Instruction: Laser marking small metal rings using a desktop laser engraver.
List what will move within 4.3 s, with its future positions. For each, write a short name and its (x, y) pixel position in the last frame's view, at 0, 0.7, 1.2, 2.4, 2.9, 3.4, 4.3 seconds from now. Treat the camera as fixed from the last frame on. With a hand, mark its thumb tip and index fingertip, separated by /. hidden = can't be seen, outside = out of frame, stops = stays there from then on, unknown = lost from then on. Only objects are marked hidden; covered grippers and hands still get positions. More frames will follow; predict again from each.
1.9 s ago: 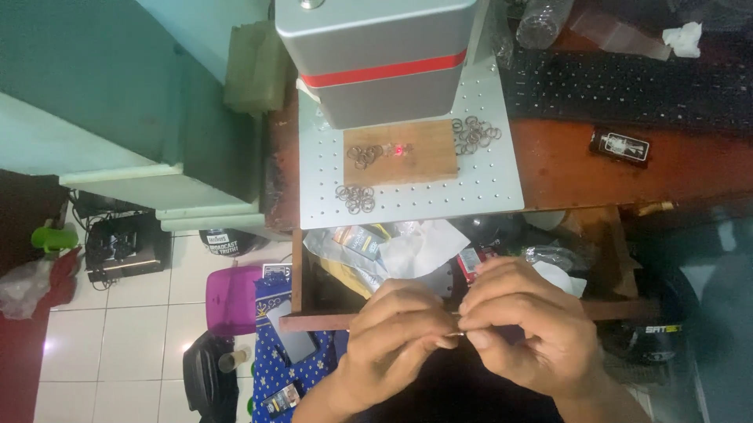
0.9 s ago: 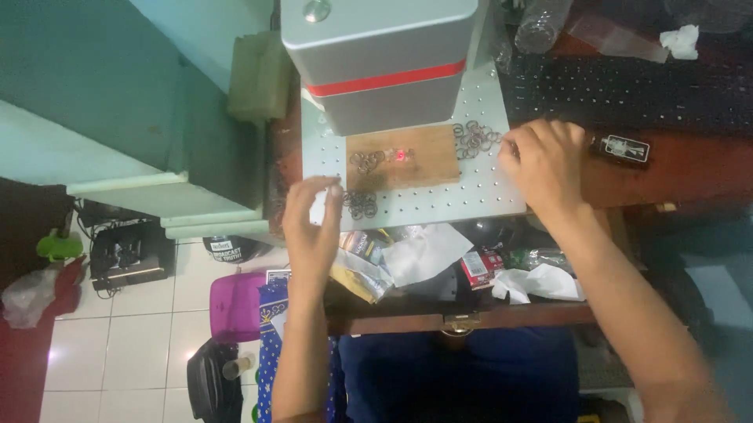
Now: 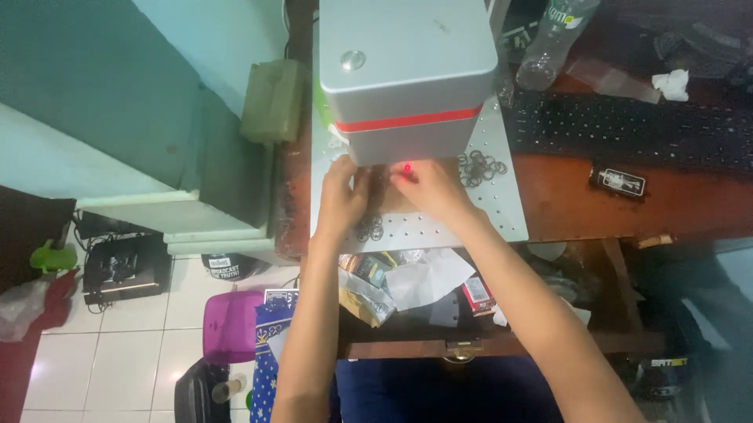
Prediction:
left hand: (366, 171)/(373, 164) (382, 191)/(388, 182) (377, 196)/(396, 178) (402, 180)/(404, 176) (399, 186)/(401, 179) stops
right hand: (392, 181)/(390, 171) (408, 176)/(405, 169) (414, 176)/(414, 168) (420, 178)/(420, 171) (415, 173)/(414, 167) (416, 174)/(417, 168) (417, 180)/(421, 176)

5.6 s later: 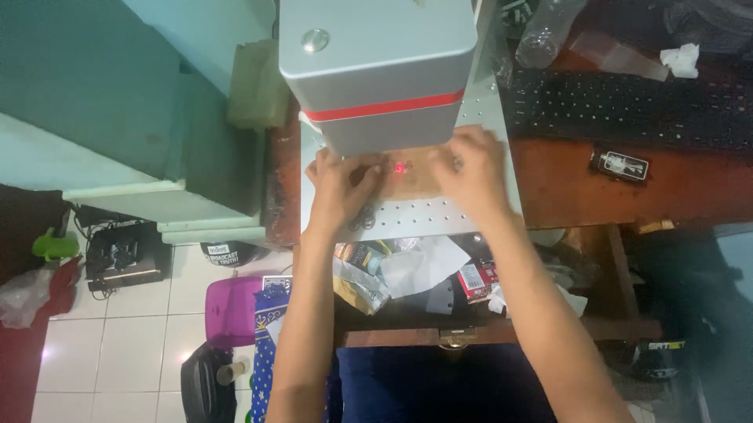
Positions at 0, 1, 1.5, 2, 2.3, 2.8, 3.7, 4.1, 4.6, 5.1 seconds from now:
left hand: (378, 172)/(381, 165) (398, 180)/(396, 164) (386, 173)/(394, 162) (387, 162)/(382, 156) (385, 163)/(381, 158) (388, 166)/(386, 162) (387, 174)/(390, 167) stops
right hand: (440, 151)/(441, 152) (400, 168)/(397, 168) (392, 173)/(392, 167) (404, 161)/(398, 151) (398, 167)/(398, 156) (395, 170)/(395, 161) (404, 166)/(405, 164) stops

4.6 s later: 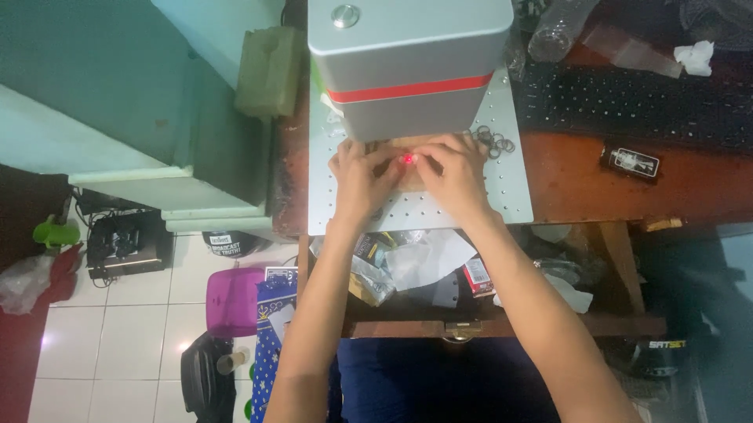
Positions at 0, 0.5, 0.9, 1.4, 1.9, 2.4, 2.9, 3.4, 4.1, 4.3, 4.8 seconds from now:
small metal ring: (407, 159) (408, 158) (408, 159) (486, 136) hidden hidden hidden hidden hidden hidden hidden
small metal ring: hidden hidden hidden hidden hidden hidden (401, 158) (407, 155) (410, 170) (412, 173) (414, 182)
left hand: (398, 164)/(400, 157) (395, 167)/(399, 159) (400, 165)/(400, 157) (371, 160)/(370, 155) (380, 178)/(379, 170) (378, 150)/(362, 150) (399, 159)/(390, 160) (379, 142)/(388, 159) (409, 174)/(410, 166) (411, 175)/(412, 166) (414, 188)/(408, 177)
right hand: (415, 154)/(415, 153) (415, 156)/(417, 156) (414, 156)/(415, 154) (494, 136)/(494, 134) (415, 160)/(411, 150) (379, 188)/(384, 178) (411, 157)/(413, 156) (415, 155)/(416, 157) (416, 170)/(419, 165) (420, 171)/(421, 169) (425, 174)/(421, 171)

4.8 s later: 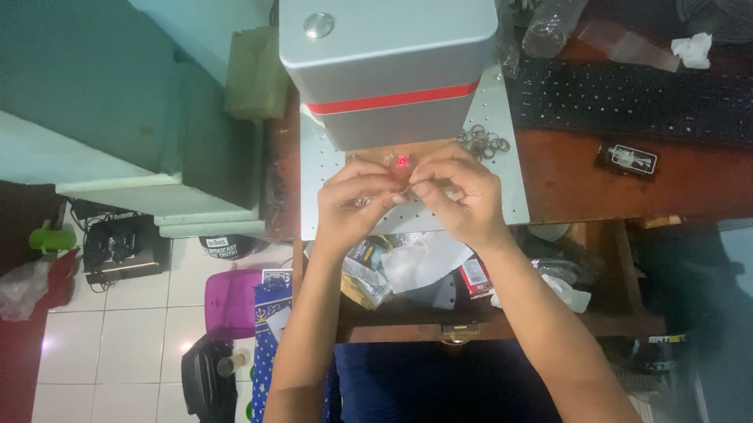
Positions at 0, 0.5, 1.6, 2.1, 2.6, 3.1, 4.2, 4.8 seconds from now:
small metal ring: (406, 189) (406, 189) (398, 170) (399, 156) stops
left hand: (406, 195)/(399, 185) (408, 195)/(401, 182) (394, 171)/(393, 163) (391, 155)/(386, 148) (391, 165)/(389, 155) (393, 165)/(393, 156) stops
right hand: (417, 182)/(413, 178) (417, 181)/(413, 179) (405, 174)/(409, 169) (416, 157)/(417, 151) (407, 158)/(409, 151) stops

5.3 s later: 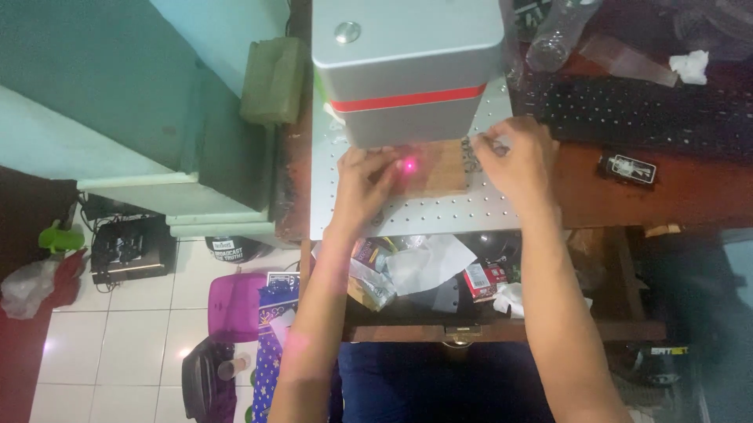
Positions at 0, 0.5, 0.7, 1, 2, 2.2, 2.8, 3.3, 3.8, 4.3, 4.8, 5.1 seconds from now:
small metal ring: hidden (410, 173) (411, 175) (379, 157) (403, 168) (411, 172) (417, 173) (413, 169) (410, 159) (408, 163) stops
left hand: (399, 165)/(402, 156) (407, 179)/(406, 168) (411, 181)/(408, 169) (381, 161)/(380, 159) (405, 159)/(405, 155) (411, 169)/(415, 162) (421, 176)/(422, 164) (412, 170)/(411, 161) (399, 163)/(397, 154) (400, 168)/(404, 161) stops
right hand: (480, 139)/(488, 138) (423, 169)/(419, 159) (423, 170)/(417, 162) (550, 105)/(551, 86) (407, 174)/(409, 161) (410, 175)/(417, 160) (425, 168)/(424, 167) (416, 170)/(418, 167) (424, 160)/(423, 156) stops

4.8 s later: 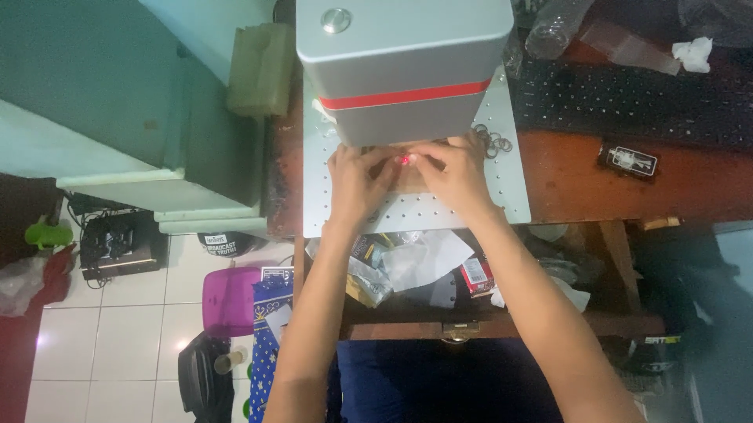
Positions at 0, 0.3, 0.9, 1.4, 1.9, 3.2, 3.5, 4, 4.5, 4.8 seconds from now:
small metal ring: (405, 159) (404, 160) (405, 159) (404, 157) (469, 138) hidden hidden hidden hidden hidden
left hand: (394, 164)/(398, 155) (393, 168)/(399, 156) (394, 167)/(398, 157) (384, 175)/(388, 162) (391, 153)/(391, 149) (408, 164)/(405, 153) (405, 164)/(406, 156) (406, 166)/(407, 158) (394, 157)/(392, 153) (397, 163)/(398, 155)
right hand: (416, 153)/(413, 147) (416, 157)/(415, 151) (415, 158)/(416, 152) (417, 158)/(414, 153) (466, 135)/(471, 132) (415, 160)/(414, 156) (417, 159)/(410, 156) (418, 165)/(417, 159) (416, 156)/(416, 150) (412, 154)/(413, 148)

